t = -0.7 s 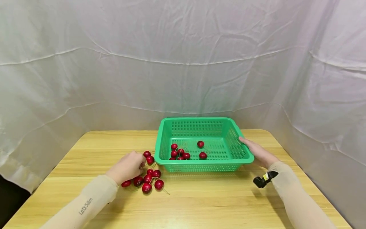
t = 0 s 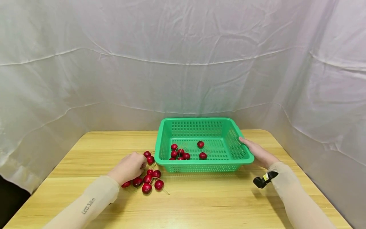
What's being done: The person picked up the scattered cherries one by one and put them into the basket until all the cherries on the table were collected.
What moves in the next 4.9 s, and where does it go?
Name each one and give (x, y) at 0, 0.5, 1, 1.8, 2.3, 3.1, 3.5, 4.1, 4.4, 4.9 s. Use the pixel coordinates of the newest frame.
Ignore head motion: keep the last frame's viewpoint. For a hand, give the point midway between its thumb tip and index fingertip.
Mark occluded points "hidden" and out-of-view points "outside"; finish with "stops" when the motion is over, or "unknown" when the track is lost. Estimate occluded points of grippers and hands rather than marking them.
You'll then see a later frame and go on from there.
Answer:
pair of red cherries: (149, 161) (150, 161) (151, 160) (146, 157) (144, 150) (148, 134) (157, 128) (175, 137) (176, 143) (173, 148)
left hand: (143, 170) (142, 168) (146, 164) (141, 157) (141, 149) (144, 134) (154, 129) (168, 133) (176, 137) (180, 139)

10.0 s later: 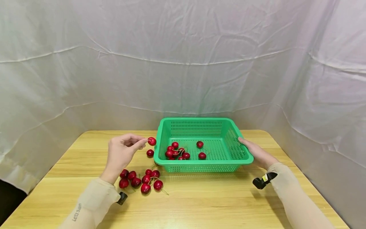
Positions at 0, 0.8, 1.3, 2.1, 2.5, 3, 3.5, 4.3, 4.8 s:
red cherry: (152, 141) (165, 154) (164, 157) hidden hidden hidden hidden hidden hidden
left hand: (147, 140) (160, 152) (161, 152) (159, 153) (157, 154) (157, 155) (151, 155) (118, 175) (116, 178)

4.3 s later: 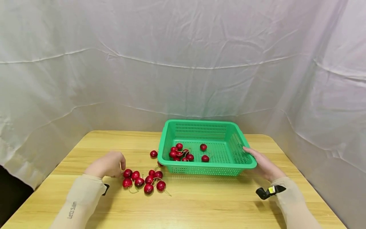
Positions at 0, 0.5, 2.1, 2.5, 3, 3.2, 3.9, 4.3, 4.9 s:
red cherry: (128, 174) (127, 174) (126, 169) (126, 164) (127, 156) (130, 152) (147, 140) (159, 137) hidden
left hand: (123, 173) (121, 176) (118, 168) (119, 165) (120, 156) (123, 152) (138, 139) (151, 135) unknown

